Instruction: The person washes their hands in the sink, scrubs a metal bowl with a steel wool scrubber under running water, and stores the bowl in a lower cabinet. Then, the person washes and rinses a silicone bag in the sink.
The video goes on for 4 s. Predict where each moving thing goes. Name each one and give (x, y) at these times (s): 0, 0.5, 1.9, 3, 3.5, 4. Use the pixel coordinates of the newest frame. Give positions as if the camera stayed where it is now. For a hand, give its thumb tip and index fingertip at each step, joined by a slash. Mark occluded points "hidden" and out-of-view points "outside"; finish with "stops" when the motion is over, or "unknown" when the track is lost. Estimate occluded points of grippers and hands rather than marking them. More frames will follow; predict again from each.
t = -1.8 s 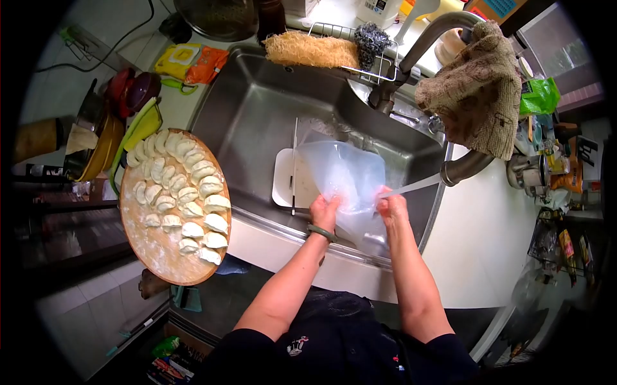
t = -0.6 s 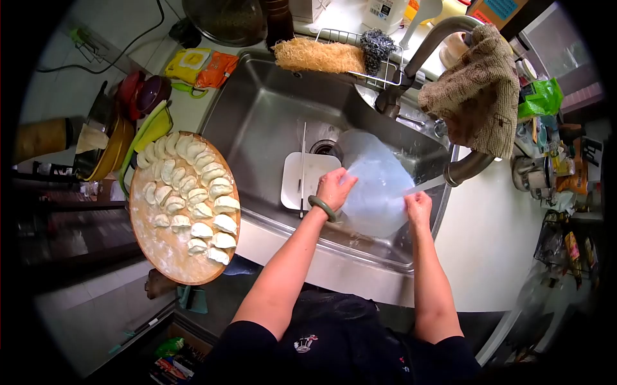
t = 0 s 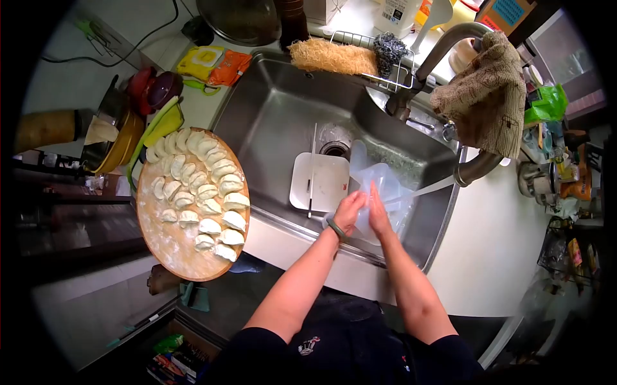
translucent silicone bag: (380, 191) (377, 188) (382, 209) (359, 223) (359, 219) (354, 221)
left hand: (361, 192)/(366, 193) (353, 195)/(362, 192) (390, 207)/(377, 200) (395, 215)/(386, 206) (399, 222)/(389, 208) (404, 226)/(395, 208)
right hand: (364, 196)/(373, 178) (361, 206)/(368, 188) (395, 198)/(387, 203) (334, 226)/(328, 234) (327, 231)/(320, 239) (331, 226)/(323, 233)

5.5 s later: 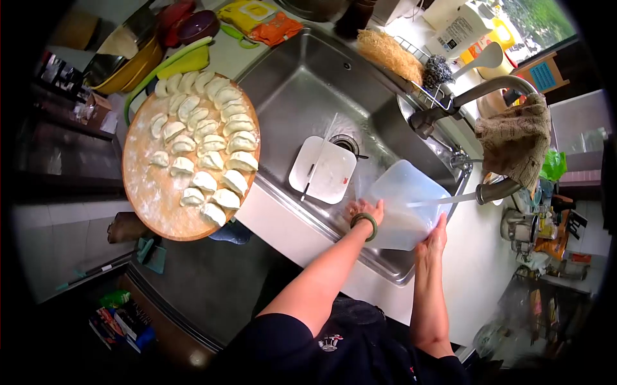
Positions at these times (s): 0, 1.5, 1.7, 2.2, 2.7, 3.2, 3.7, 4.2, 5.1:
translucent silicone bag: (405, 204) (377, 192) (366, 197) (370, 226) (358, 238) (358, 208) (375, 200) (391, 202) (362, 212)
left hand: (383, 199)/(368, 194) (394, 190)/(393, 201) (397, 199)/(396, 209) (387, 235)/(386, 232) (376, 242)/(377, 233) (380, 229)/(383, 217) (413, 209)/(402, 209) (405, 205)/(399, 201) (358, 239)/(351, 233)
right hand: (443, 212)/(433, 205) (409, 201)/(404, 189) (399, 200)/(382, 190) (389, 211)/(376, 208) (357, 225)/(371, 228) (396, 209)/(386, 206) (444, 185)/(445, 180) (445, 158)/(440, 158) (402, 176)/(378, 177)

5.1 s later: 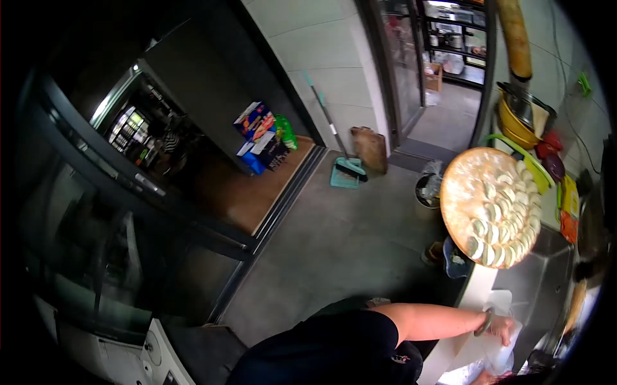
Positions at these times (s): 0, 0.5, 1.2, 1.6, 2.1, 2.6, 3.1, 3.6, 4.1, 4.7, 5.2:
translucent silicone bag: (496, 345) (490, 342) (496, 365) (490, 374) (510, 360) (499, 359) (511, 339) (515, 349) (520, 357) (510, 357) (512, 359)
left hand: (504, 343)/(503, 339) (479, 359)/(485, 351) (477, 365)/(483, 370) (531, 306)/(530, 304) (564, 289)/(562, 290) (535, 291)/(540, 295) (553, 275)/(554, 272) (563, 278)/(562, 273) (568, 283)/(565, 279) (548, 280)/(541, 278) (552, 284)/(545, 288)
right hand: (513, 359)/(506, 348) (510, 329)/(503, 321) unknown

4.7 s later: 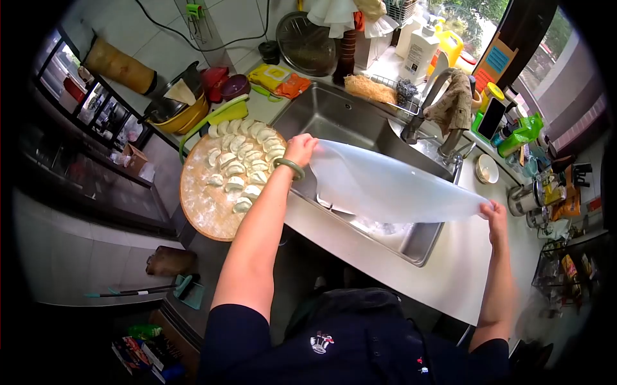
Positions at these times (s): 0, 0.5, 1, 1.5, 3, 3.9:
translucent silicone bag: (388, 186) (393, 178) (394, 172) (389, 189) (373, 219) (388, 203)
left hand: (316, 137)/(312, 144) (325, 129)/(326, 138) (409, 177)/(405, 178) (424, 213)/(429, 197) (348, 213)/(340, 212) (332, 188)/(330, 193)
right hand: (482, 203)/(481, 203) (468, 172)/(467, 180) (418, 174)/(417, 182) (426, 187)/(422, 183) (419, 225)/(405, 223) (412, 195)/(406, 184)

